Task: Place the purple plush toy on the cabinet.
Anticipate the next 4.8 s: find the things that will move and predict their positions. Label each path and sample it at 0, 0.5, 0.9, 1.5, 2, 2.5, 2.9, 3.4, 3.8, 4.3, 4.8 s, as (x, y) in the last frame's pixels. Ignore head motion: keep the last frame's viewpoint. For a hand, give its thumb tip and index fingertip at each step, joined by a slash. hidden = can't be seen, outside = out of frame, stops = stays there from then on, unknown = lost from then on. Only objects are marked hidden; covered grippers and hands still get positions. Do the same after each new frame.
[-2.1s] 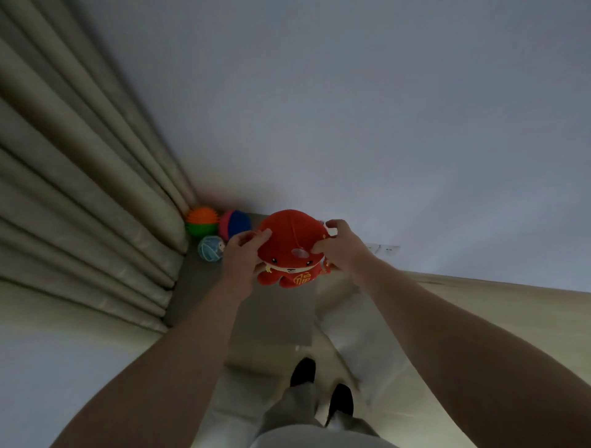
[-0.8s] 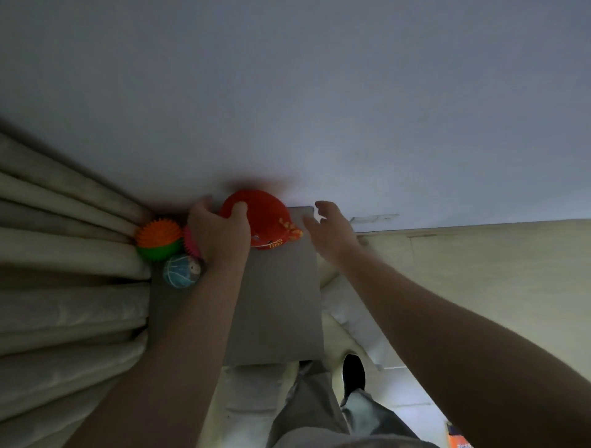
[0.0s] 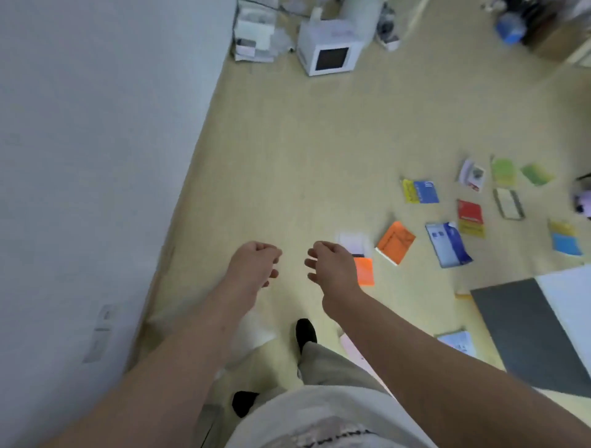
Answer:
left hand: (276, 251)/(277, 251) (484, 186)/(480, 192) (536, 125)/(536, 128) (579, 28)/(575, 34) outside/(587, 18) outside outside outside outside outside outside
right hand: (315, 249)/(310, 249) (512, 220)/(506, 214) (561, 168)/(564, 160) (583, 63)/(589, 57) outside outside outside outside outside outside outside

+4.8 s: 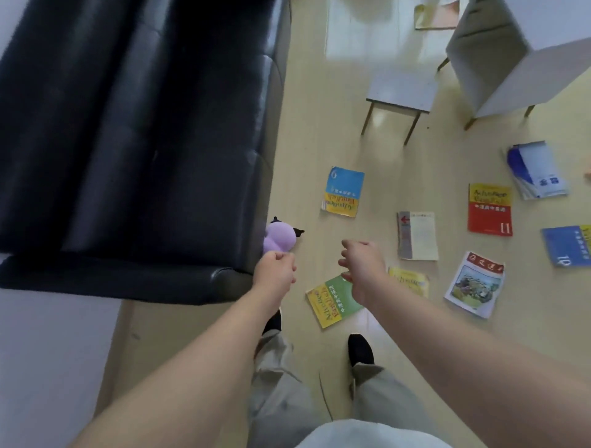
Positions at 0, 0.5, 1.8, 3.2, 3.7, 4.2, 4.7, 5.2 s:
purple plush toy with black ears: (280, 236) (280, 236) (285, 263) (533, 148) outside hidden outside hidden
left hand: (286, 259)/(291, 263) (286, 227)/(285, 226) (282, 249)/(276, 251) (495, 93)/(505, 123) outside unknown
right hand: (343, 243)/(342, 246) (298, 237)/(299, 241) (300, 266)/(296, 269) outside unknown

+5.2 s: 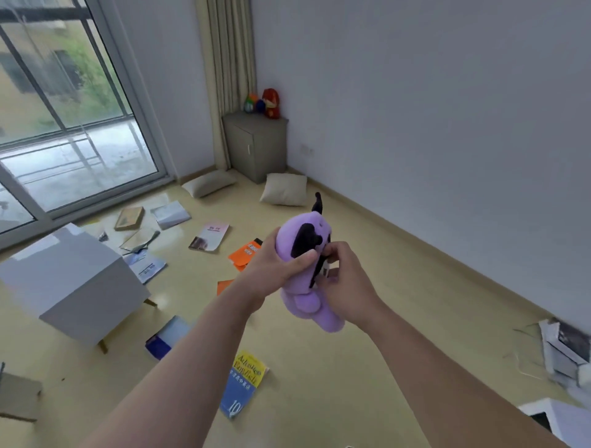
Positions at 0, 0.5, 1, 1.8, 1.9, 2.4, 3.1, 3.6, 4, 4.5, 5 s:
purple plush toy with black ears: (307, 268) (355, 186) (364, 134) (321, 101) (310, 99) (280, 86) (261, 79) (260, 93) (262, 100) stops
left hand: (319, 255)/(303, 232) (360, 176)/(340, 168) (362, 125)/(351, 117) (309, 93)/(303, 92) (297, 95)/(292, 91) (272, 81)/(271, 81) (259, 68)/(255, 73) (258, 89)/(256, 90) (260, 95)/(257, 99) (261, 95)/(258, 100) (253, 72)/(253, 72)
right hand: (319, 273)/(321, 257) (369, 183)/(367, 169) (372, 124)/(377, 109) (326, 91)/(328, 89) (316, 87)/(318, 84) (285, 78)/(285, 78) (266, 75)/(266, 75) (257, 89)/(265, 89) (259, 97)/(267, 97) (260, 93)/(269, 95) (264, 71)/(265, 73)

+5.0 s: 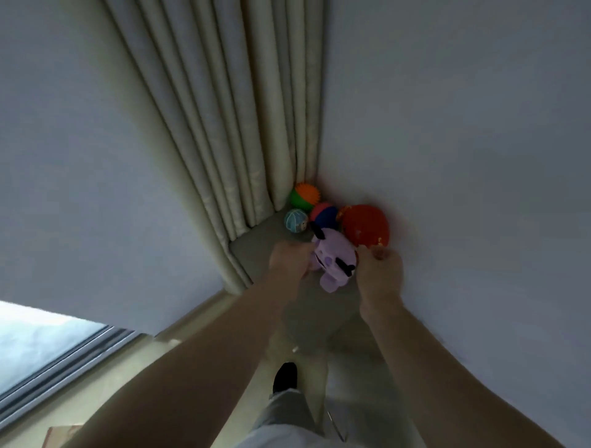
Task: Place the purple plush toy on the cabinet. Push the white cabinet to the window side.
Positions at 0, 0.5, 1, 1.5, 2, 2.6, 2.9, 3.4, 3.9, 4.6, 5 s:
left hand: (316, 248)/(315, 253) outside unknown
right hand: (363, 250)/(365, 250) outside unknown

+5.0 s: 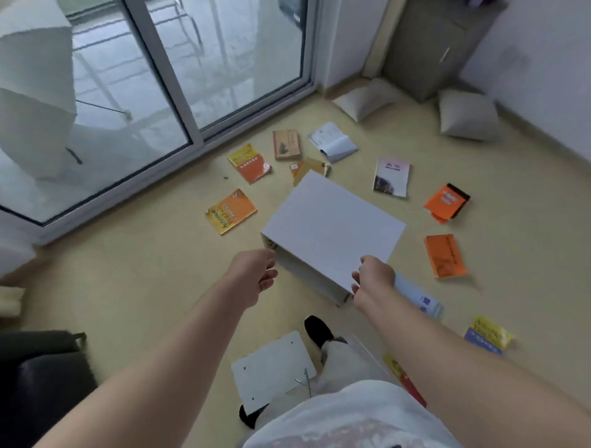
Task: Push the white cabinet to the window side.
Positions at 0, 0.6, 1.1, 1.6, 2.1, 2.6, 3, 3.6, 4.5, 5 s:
white cabinet with wooden legs: (332, 233) (332, 233) (332, 233) (331, 242) (328, 251) (326, 252) (327, 253) (305, 230) (170, 244) (106, 232)
left hand: (271, 254)/(271, 258) (298, 205)/(300, 209) (315, 186)/(315, 187) (312, 188)/(305, 191) (310, 196)/(302, 199) (311, 189)/(294, 197) (305, 185)/(286, 199) (244, 167)/(230, 191) (21, 242)/(20, 278) outside
right hand: (362, 266)/(361, 269) (413, 245)/(406, 251) (417, 239)/(412, 245) (391, 247)/(391, 255) (389, 238)/(394, 258) (396, 233)/(396, 258) (399, 227)/(402, 253) (371, 170)/(385, 197) (168, 153)/(202, 164) (94, 137)/(131, 148)

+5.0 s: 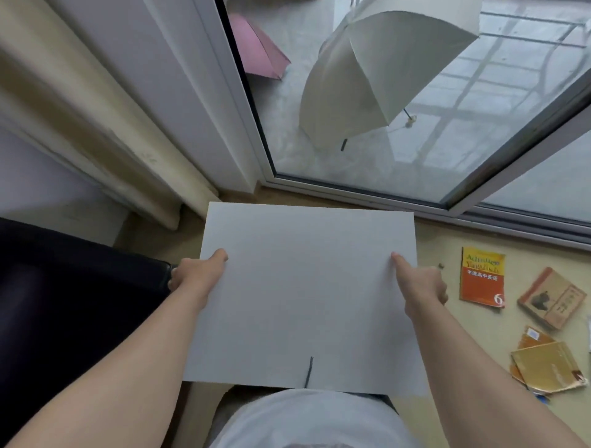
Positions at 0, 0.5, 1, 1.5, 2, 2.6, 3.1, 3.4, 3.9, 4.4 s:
white cabinet with wooden legs: (308, 297) (290, 215) (285, 195) (288, 197) (289, 201) (289, 200) (289, 199) (289, 196) (289, 203) (287, 204)
left hand: (223, 253)/(204, 271) (221, 180)/(212, 197) (234, 163)/(226, 179) (242, 168)/(233, 181) (247, 176)/(235, 186) (245, 190)/(237, 192) (241, 217)/(226, 215) (247, 228)/(221, 212) (238, 241)/(235, 216) (231, 235)/(243, 211)
right hand: (399, 252)/(419, 278) (365, 182)/(389, 207) (348, 173)/(362, 204) (345, 182)/(362, 205) (344, 187)/(360, 209) (332, 206)/(355, 212) (326, 237)/(348, 250) (320, 238)/(344, 245) (306, 253)/(337, 235) (312, 257)/(332, 236)

